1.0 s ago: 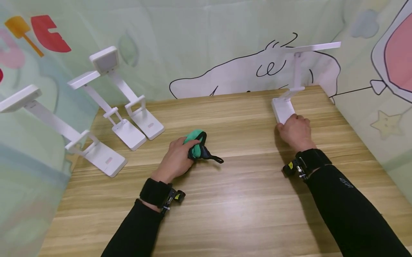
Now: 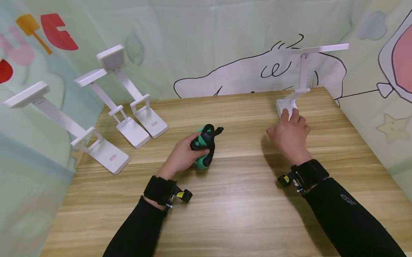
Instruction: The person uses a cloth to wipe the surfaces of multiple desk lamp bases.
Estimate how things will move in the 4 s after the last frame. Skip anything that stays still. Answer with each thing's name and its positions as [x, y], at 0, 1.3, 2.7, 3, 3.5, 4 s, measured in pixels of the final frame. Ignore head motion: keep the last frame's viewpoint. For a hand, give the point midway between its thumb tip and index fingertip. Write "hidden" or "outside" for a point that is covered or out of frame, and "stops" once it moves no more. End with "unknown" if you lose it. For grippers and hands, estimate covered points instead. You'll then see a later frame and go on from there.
green cloth with black trim: [205, 146] [227, 148] [252, 139] stops
white folding desk lamp: [136, 94] [136, 94] [136, 94] [138, 95] [148, 96] hidden
left hand: [212, 142] [225, 144] [175, 124] [177, 126] [186, 129] unknown
right hand: [283, 119] [231, 143] [261, 137] stops

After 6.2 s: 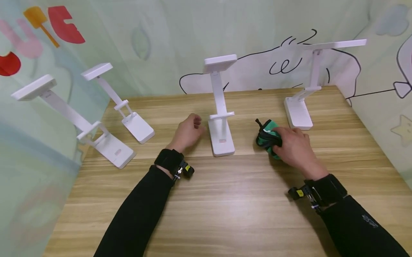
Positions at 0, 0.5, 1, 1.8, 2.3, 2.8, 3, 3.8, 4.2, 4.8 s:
green cloth with black trim: [268, 138] [268, 139] [266, 138] [265, 139] [231, 139] [226, 141] [230, 154] [223, 145] [234, 168] [221, 149]
white folding desk lamp: [220, 105] [222, 107] [229, 111] stops
left hand: [209, 125] [218, 119] [224, 123] stops
right hand: [278, 138] [278, 140] [274, 139] [274, 140] [243, 139] [237, 145] [240, 157] [233, 146] [244, 164] [231, 148]

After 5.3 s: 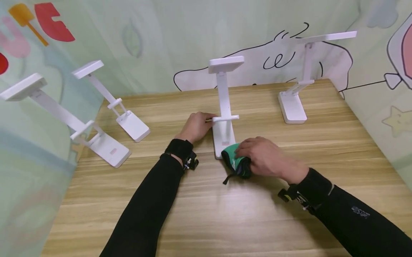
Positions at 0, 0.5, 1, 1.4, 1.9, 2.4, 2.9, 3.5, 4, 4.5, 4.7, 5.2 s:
green cloth with black trim: [236, 161] [218, 141] [235, 160] [222, 137] [228, 144] [229, 146] [227, 129] [245, 132] [237, 123] [244, 150] [249, 158] [233, 123]
right hand: [245, 157] [228, 142] [246, 156] [231, 133] [235, 147] [235, 152] [235, 134] [251, 135] [245, 128] [252, 152] [257, 157] [241, 128]

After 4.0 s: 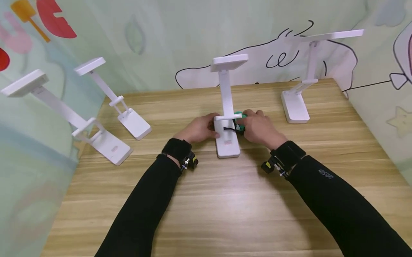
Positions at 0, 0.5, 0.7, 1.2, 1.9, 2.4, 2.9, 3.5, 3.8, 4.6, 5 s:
green cloth with black trim: [239, 122] [246, 149] [251, 158] [235, 122] [248, 137] [226, 150] [244, 145] [237, 148] [253, 137] [248, 147] [245, 127]
right hand: [247, 127] [254, 152] [259, 157] [243, 127] [258, 143] [238, 157] [252, 153] [246, 153] [258, 146] [258, 151] [251, 133]

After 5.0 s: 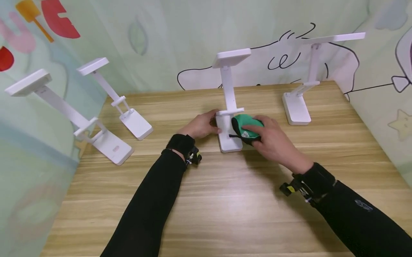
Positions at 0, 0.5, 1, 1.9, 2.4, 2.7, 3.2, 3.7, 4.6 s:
green cloth with black trim: [246, 128] [231, 136] [244, 163] [214, 144] [199, 136] [213, 131] [209, 147] [210, 134] [208, 135]
left hand: [225, 120] [226, 121] [223, 119] [222, 128] [204, 121] [217, 119] [221, 136] [215, 120] [213, 123]
right hand: [252, 134] [239, 140] [255, 163] [224, 142] [238, 141] stops

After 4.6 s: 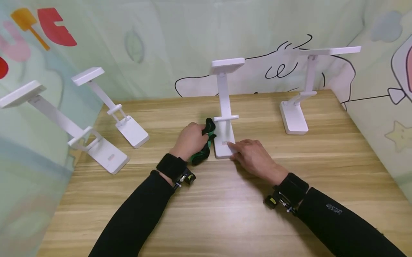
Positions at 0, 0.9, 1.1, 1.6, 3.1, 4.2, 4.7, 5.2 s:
green cloth with black trim: [205, 143] [208, 176] [212, 137] [221, 147] [210, 146] [209, 141] [219, 141] [222, 139]
white folding desk lamp: [225, 108] [225, 107] [225, 107] [225, 107] [231, 93] stops
left hand: [210, 131] [218, 158] [216, 139] [222, 152] [214, 144] [212, 134] [192, 134] [151, 133]
right hand: [234, 149] [233, 149] [233, 149] [234, 152] [239, 134] [211, 140] [225, 141] [228, 140]

